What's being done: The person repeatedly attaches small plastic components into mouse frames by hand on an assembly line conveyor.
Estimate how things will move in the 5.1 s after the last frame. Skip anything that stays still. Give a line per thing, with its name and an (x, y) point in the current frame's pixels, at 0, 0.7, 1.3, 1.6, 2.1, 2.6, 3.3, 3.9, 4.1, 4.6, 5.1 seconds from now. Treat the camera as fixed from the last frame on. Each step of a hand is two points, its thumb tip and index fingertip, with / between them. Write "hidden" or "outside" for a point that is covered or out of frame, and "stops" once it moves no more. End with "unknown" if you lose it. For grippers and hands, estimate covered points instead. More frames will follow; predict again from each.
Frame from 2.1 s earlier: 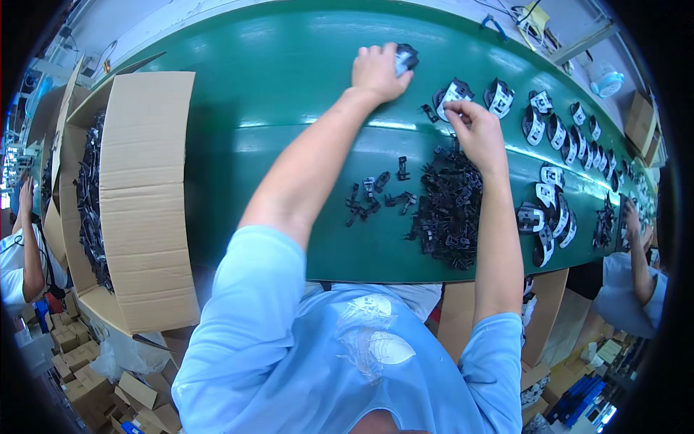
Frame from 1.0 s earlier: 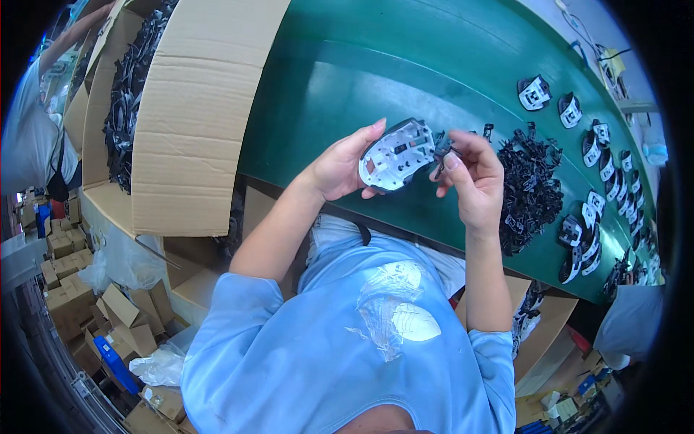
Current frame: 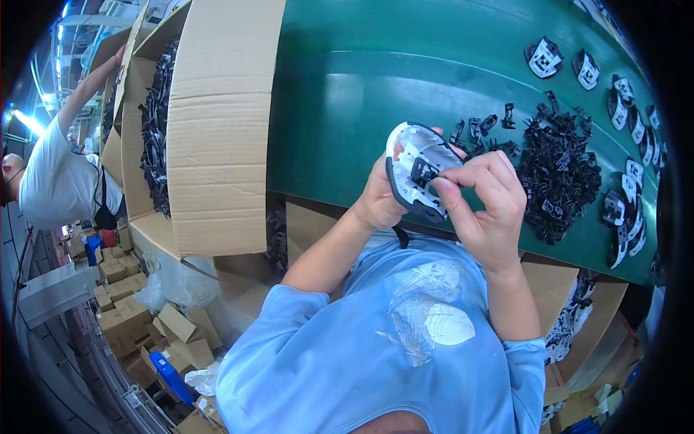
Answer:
black and white mouse frame: (421, 170) (419, 172) (451, 188) (453, 187) (299, 253) hidden hidden hidden hidden hidden hidden
black and white mouse frame: (543, 58) (543, 58) (543, 58) (543, 58) (543, 58) (536, 52) (424, 200) (417, 173) (418, 168) (422, 160) (420, 166)
small black plastic component: (424, 174) (416, 180) (444, 180) (448, 181) hidden hidden hidden hidden hidden hidden hidden
small black plastic component: hidden hidden hidden hidden hidden hidden hidden hidden (527, 146) (423, 166) (414, 171)
left hand: (410, 200)/(434, 123) (368, 180)/(434, 135) (437, 193)/(439, 171) (441, 191)/(442, 171) (298, 250)/(298, 233) (321, 271)/(311, 265) (402, 199)/(426, 165) (391, 143)/(435, 143) (396, 150)/(435, 148) (371, 171)/(422, 125) (396, 188)/(409, 130)
right hand: (439, 183)/(450, 177) (460, 180)/(464, 134) (460, 182)/(457, 154) (462, 181)/(457, 154) (397, 171)/(392, 147) (546, 60)/(531, 30) (467, 187)/(476, 151) (529, 147)/(533, 139) (521, 155)/(530, 142) (434, 186)/(434, 172) (432, 187)/(428, 174)

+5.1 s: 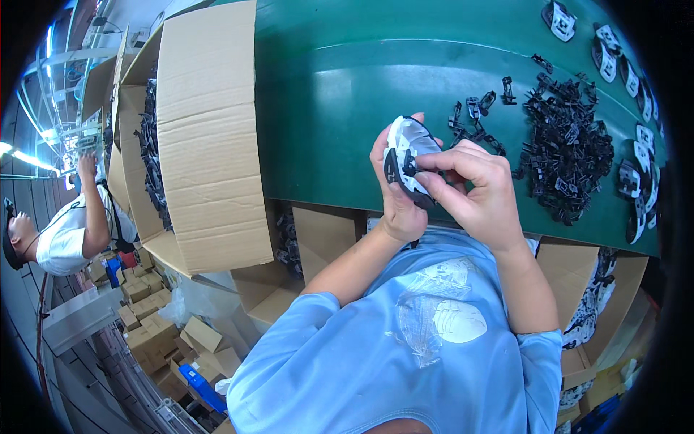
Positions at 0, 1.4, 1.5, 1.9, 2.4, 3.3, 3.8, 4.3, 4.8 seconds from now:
black and white mouse frame: (413, 161) (427, 193) (428, 194) (436, 200) (431, 201) (340, 255) (277, 270) hidden hidden
black and white mouse frame: (560, 21) (560, 21) (560, 21) (560, 21) (560, 21) (560, 21) (560, 21) (542, 5) (383, 149)
small black plastic component: (411, 165) (433, 185) (436, 186) hidden hidden hidden hidden hidden hidden
left hand: (392, 187)/(400, 121) (435, 193)/(429, 149) (439, 194)/(430, 151) (437, 202)/(437, 156) (430, 190)/(434, 164) (365, 233)/(366, 213) (321, 264)/(300, 264) (421, 238)/(418, 213) (339, 128)/(384, 114)
right hand: (432, 180)/(426, 166) (460, 182)/(446, 142) (462, 181)/(451, 147) (463, 188)/(461, 158) (452, 183)/(448, 161) (401, 214)/(377, 175) (428, 191)/(420, 171) (530, 10)/outside (425, 212)/(416, 189)

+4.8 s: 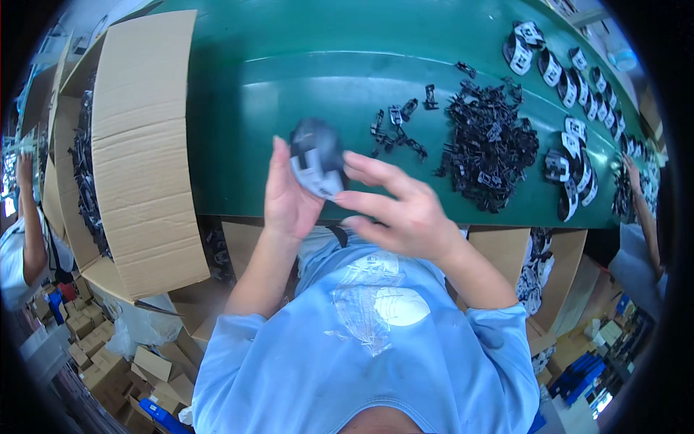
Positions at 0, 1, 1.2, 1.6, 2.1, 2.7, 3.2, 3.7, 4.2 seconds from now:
black and white mouse frame: (318, 158) (331, 201) (336, 208) (345, 210) (350, 211) (355, 169) (332, 178) (326, 186) (322, 180)
small black plastic component: hidden (349, 196) (347, 201) (347, 206) (362, 201) (366, 154) hidden hidden hidden
left hand: (269, 140)/(313, 125) (323, 153)/(359, 166) (331, 157)/(368, 171) (335, 156)/(376, 183) (332, 151)/(390, 175) (362, 169)/(359, 150) (331, 175)/(327, 162) (329, 177)/(324, 166) (322, 171)/(322, 157)
right hand: (355, 215)/(345, 194) (383, 192)/(366, 181) (381, 197)/(359, 188) (384, 209)/(366, 196) (388, 199)/(378, 141) (378, 158)/(388, 132) (350, 162)/(346, 137) (347, 170)/(345, 152) (338, 168)/(326, 147)

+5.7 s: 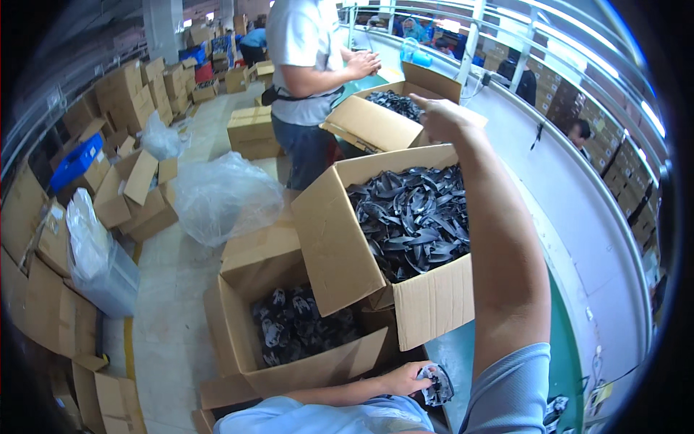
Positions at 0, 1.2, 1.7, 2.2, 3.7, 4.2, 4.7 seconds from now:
black and white mouse frame: (555, 405) (555, 405) (555, 405) (555, 405) (555, 405) (547, 396) (548, 383)
left hand: (430, 381)/(438, 376) (432, 370)/(437, 363) (431, 373)/(435, 366) (424, 380)/(429, 374) (393, 391)/(387, 391) (539, 400)/(545, 375) (535, 385)/(538, 382)
right hand: (426, 129)/(417, 97) (409, 113)/(402, 99) (403, 107)/(388, 83) (408, 97)/(398, 82) (503, 379)/(509, 371) outside (520, 421)/(524, 416)

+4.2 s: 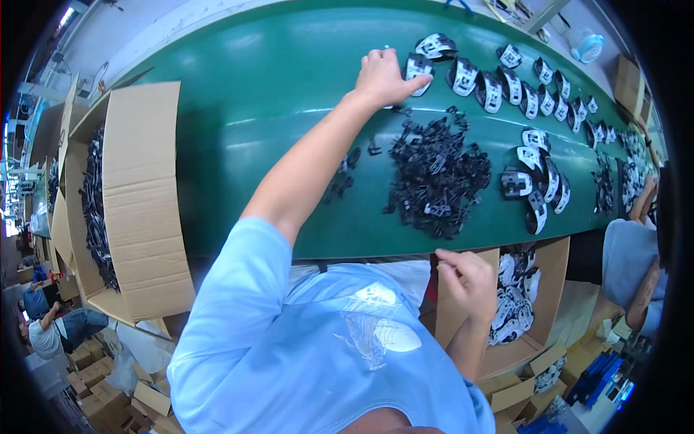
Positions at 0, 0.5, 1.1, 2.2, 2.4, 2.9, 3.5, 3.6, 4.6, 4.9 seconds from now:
black and white mouse frame: (418, 74) (374, 79) (246, 267) (243, 230) (259, 228) (278, 255) (292, 253) (291, 257) (302, 237) (308, 217)
small black plastic component: hidden hidden (383, 110) (343, 196) (331, 196) (313, 242) (319, 238) (319, 242) (312, 220) hidden
left hand: (423, 82)/(388, 56) (378, 90)/(380, 79) (274, 232)/(299, 196) (257, 206)/(320, 205) (255, 188)/(323, 198) (292, 195)/(342, 240) (292, 192)/(347, 241) (289, 192)/(350, 240) (309, 225)/(305, 213) (318, 217)/(306, 209)
right hand: (446, 265)/(445, 251) (434, 127)/(432, 117) (381, 111)/(380, 103) (342, 205)/(346, 192) (336, 199)/(337, 184) (331, 234)/(323, 225) (331, 236)/(316, 207) (330, 234)/(319, 204) (318, 221)/(314, 205) (324, 211)/(318, 200)

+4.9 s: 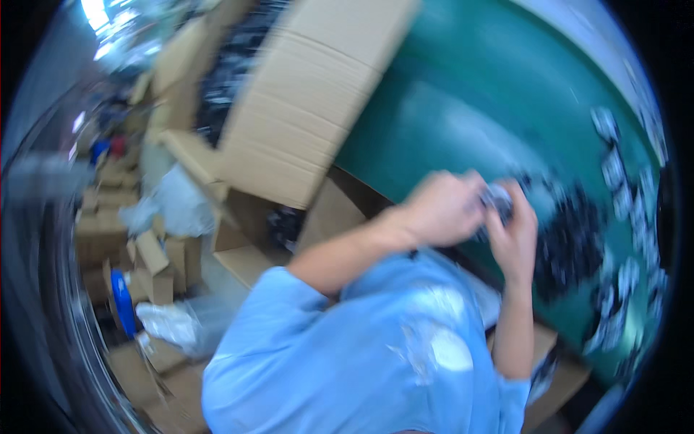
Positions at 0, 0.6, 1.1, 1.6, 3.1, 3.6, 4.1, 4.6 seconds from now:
black and white mouse frame: (494, 203) (510, 94) (505, 26) (505, 26) hidden hidden hidden hidden
black and white mouse frame: (604, 125) (604, 125) (604, 125) (597, 121) (446, 187) (453, 163) stops
left hand: (481, 207)/(472, 193) (507, 87)/(502, 90) (553, 198)/(591, 207) (113, 358)/(125, 419) (449, 186)/(452, 171) (459, 177)/(447, 128) (187, 200)/(188, 198) (147, 203)/(172, 199)
right hand: (492, 207)/(493, 194) (548, 221)/(555, 196) (550, 222)/(553, 207) (593, 138)/(595, 102) (466, 248)/(473, 211) (508, 184)/(504, 171) (530, 169)/(527, 144) (543, 191)/(545, 174)

